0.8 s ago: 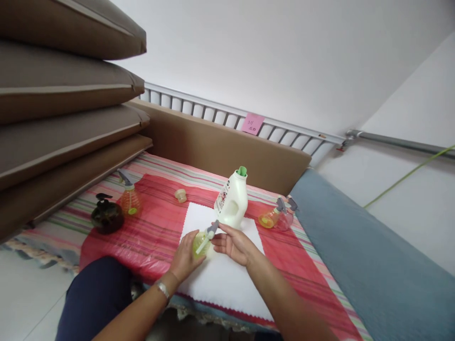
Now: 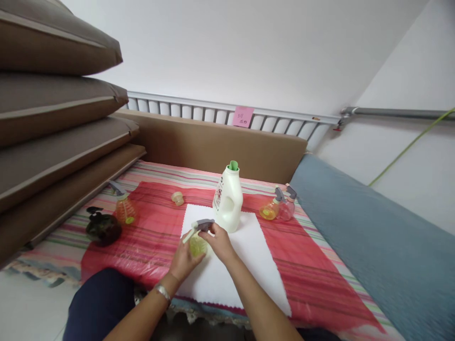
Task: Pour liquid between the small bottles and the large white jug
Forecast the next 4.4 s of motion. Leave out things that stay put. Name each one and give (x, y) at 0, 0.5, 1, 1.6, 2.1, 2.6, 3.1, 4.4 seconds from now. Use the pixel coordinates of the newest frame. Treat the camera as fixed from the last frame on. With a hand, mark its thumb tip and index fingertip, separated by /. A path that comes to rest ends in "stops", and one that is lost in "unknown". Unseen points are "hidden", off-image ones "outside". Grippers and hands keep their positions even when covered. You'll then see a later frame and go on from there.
right hand: (199, 232)/(201, 227) (199, 232)/(200, 226) (197, 234)/(200, 224) (197, 233)/(200, 223) (211, 243)/(210, 238) (207, 225)/(202, 219) (199, 215)/(195, 209) (200, 222)/(190, 223)

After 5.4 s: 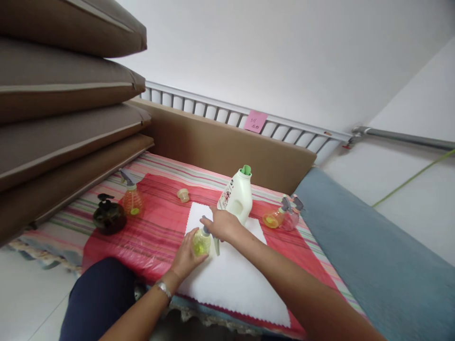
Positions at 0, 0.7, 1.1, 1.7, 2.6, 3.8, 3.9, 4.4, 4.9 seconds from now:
gray trigger spray head: (210, 231) (211, 230) (209, 220) (211, 227) (214, 231) (205, 223) (205, 221) (208, 224) (209, 223)
right hand: (204, 219)/(210, 210) (209, 233)/(213, 228) (200, 221)/(217, 227) (213, 227)/(207, 227) (211, 220)/(203, 213) (200, 228)/(214, 226) (201, 227)/(214, 226) (209, 223)/(204, 214) (213, 228)/(206, 228)

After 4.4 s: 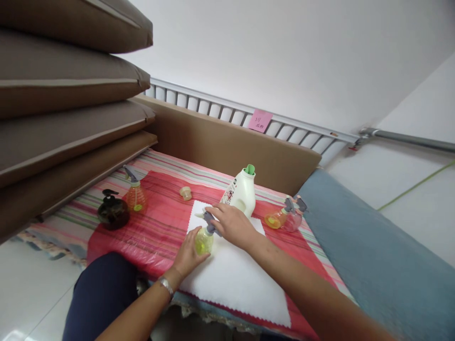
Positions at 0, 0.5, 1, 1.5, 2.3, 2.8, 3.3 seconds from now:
clear yellow-green bottle: (204, 242) (203, 241) (203, 242) (198, 233) (238, 263) (231, 272) (222, 274)
gray trigger spray head: (210, 223) (211, 221) (209, 228) (203, 210) (215, 208) (208, 210) (203, 209)
left hand: (207, 252)/(202, 227) (207, 251)/(201, 226) (207, 251)/(202, 227) (207, 243)/(198, 222) (222, 228)/(217, 218) (213, 222)/(213, 216) (209, 224)/(208, 220)
right hand: (212, 221)/(206, 213) (215, 227)/(208, 226) (209, 231)/(214, 227) (215, 229)/(215, 211) (241, 281)/(237, 245) (235, 287)/(225, 253) (230, 289)/(215, 262)

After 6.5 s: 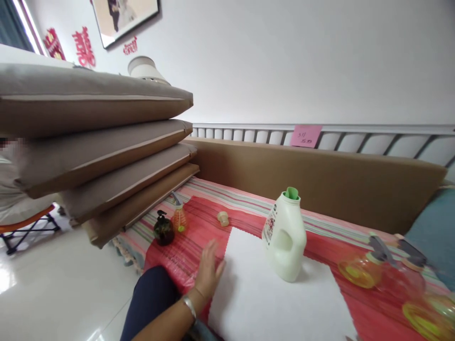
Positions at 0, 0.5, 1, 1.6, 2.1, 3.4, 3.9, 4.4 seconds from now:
dark green bottle: (164, 232) (159, 233) (165, 232) (209, 270) outside (255, 332) outside outside
black pump dispenser top: (161, 215) (158, 217) (160, 217) (177, 239) (211, 275) (215, 261) (213, 256) (233, 242)
left hand: (221, 260)/(217, 244) (163, 229)/(154, 221) (165, 221)/(162, 220) (188, 243)/(193, 236) (225, 289)/(233, 274) (219, 263)/(220, 252) (217, 250)/(214, 256) (233, 252)/(227, 248)

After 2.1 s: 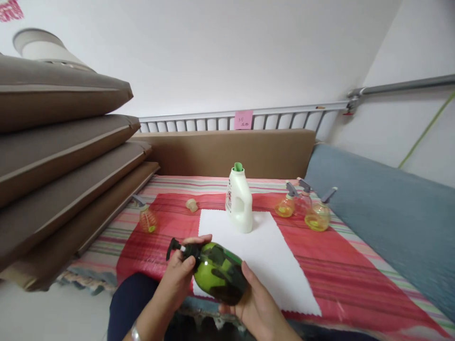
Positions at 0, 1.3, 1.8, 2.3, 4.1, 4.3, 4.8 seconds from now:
dark green bottle: (220, 273) (220, 268) (256, 273) (256, 275) (217, 253) (220, 243) (217, 239)
black pump dispenser top: (179, 249) (186, 240) (187, 241) (204, 223) stops
left hand: (194, 255)/(201, 243) (189, 240)/(189, 232) (189, 234)/(188, 240) (203, 230)/(198, 229) (222, 258)/(214, 236) (221, 255)/(217, 231) (218, 257)/(216, 225)
right hand: (240, 260)/(221, 260) (237, 268)/(233, 253) (275, 274)/(265, 268) (274, 272)/(257, 269) (235, 256)/(230, 240) (250, 220)/(254, 215) (238, 201)/(243, 204)

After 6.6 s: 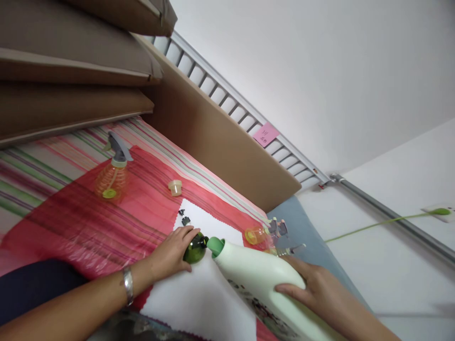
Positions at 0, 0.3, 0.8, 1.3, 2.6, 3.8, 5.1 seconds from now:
right hand: (277, 281)/(273, 266) (276, 277)/(274, 266) (278, 276)/(274, 261) (278, 273)/(274, 258) (278, 272)/(275, 257) (277, 272)/(276, 257) (278, 270)/(278, 259)

